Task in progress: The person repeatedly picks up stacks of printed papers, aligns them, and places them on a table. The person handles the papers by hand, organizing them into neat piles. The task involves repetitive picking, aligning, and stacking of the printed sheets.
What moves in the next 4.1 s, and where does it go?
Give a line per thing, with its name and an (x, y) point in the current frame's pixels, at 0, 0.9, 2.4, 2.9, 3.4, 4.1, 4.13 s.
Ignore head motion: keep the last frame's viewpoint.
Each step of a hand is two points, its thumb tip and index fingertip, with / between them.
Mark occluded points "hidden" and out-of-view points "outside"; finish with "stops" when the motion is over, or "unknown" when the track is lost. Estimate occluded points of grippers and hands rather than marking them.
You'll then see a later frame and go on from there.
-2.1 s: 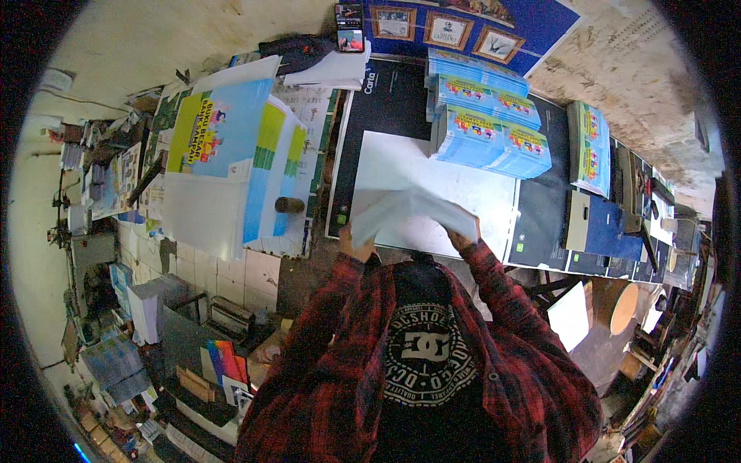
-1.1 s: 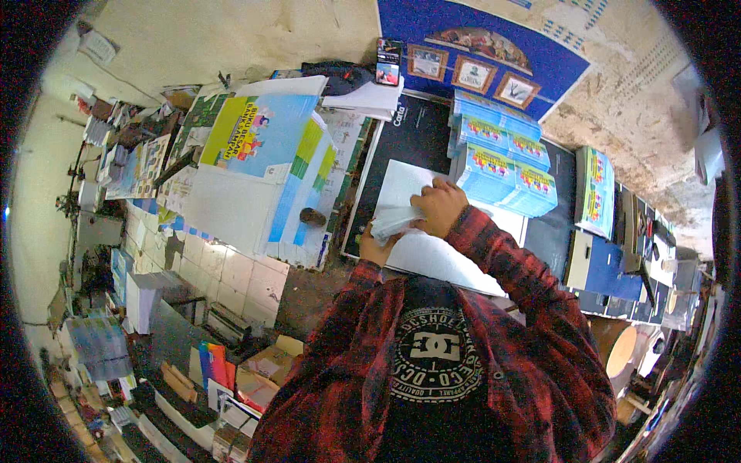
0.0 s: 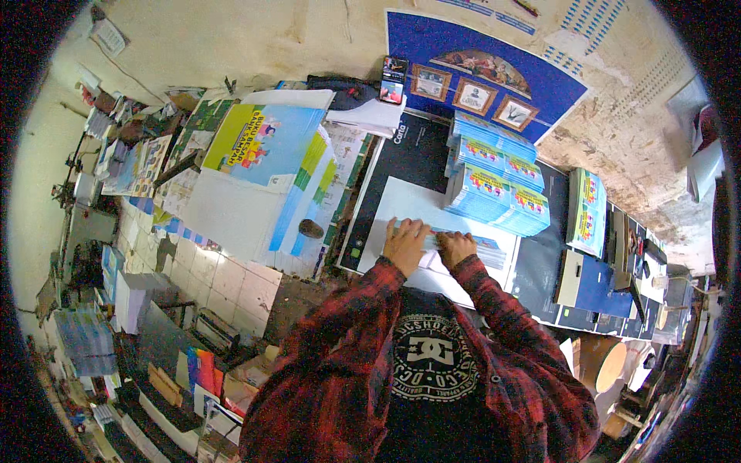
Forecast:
stack of colorful printed booklet sheets: (440, 242) (436, 240) (413, 257) (412, 265) (404, 252) (416, 257) (416, 256)
left hand: (421, 247)/(420, 226) (414, 257)/(397, 226) (388, 263)/(380, 241) (381, 261)/(373, 243) (375, 258)/(369, 244) (394, 259)/(377, 230) (395, 259)/(378, 230)
right hand: (439, 247)/(439, 234) (456, 261)/(470, 235) (503, 248)/(478, 233) (469, 243)/(458, 230) (443, 253)/(446, 231) (443, 292)/(455, 243) (440, 292)/(455, 244)

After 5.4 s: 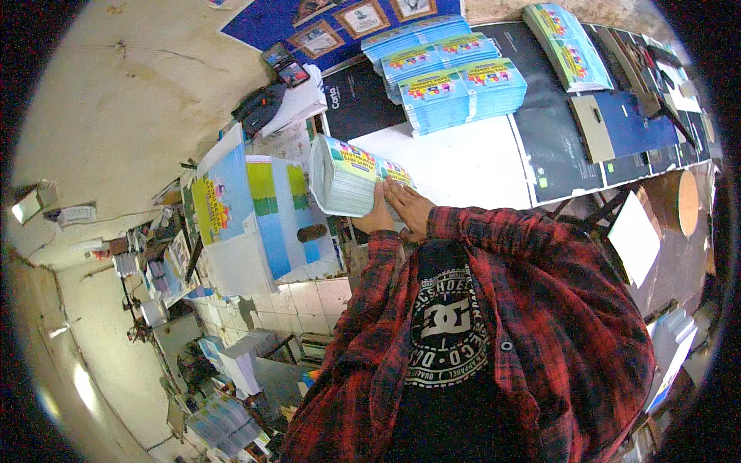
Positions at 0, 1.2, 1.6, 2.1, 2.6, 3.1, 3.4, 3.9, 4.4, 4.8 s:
stack of colorful printed booklet sheets: (361, 179) (388, 184) (392, 184) (386, 181) (387, 185) (384, 186) (391, 194) (397, 182) (384, 190) (389, 190)
left hand: (379, 184)/(364, 186) (385, 152)/(372, 136) (386, 155)/(374, 140) (386, 154)/(373, 138) (386, 156)/(372, 138) (366, 158)/(343, 147) (381, 204)/(376, 206) (413, 186)/(400, 190) (377, 202)/(379, 199) (379, 201)/(386, 197)
right hand: (401, 225)/(386, 188) (396, 210)/(392, 188) (396, 221)/(397, 196) (391, 227)/(396, 197) (411, 208)/(436, 183) (395, 216)/(410, 186) (405, 207)/(411, 179) (412, 207)/(410, 182) (392, 192)/(403, 192) (392, 188)/(403, 187)

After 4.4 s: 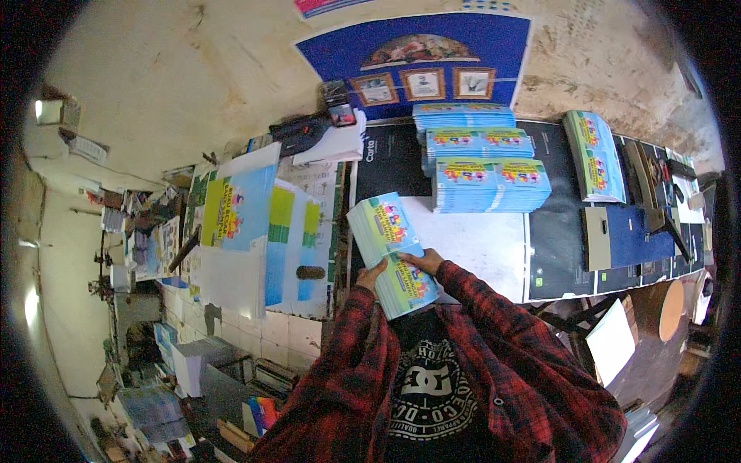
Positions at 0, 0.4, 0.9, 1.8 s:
right hand: (399, 258)/(408, 260) (400, 255)/(409, 255) (436, 252)/(439, 234) (431, 253)/(435, 226)

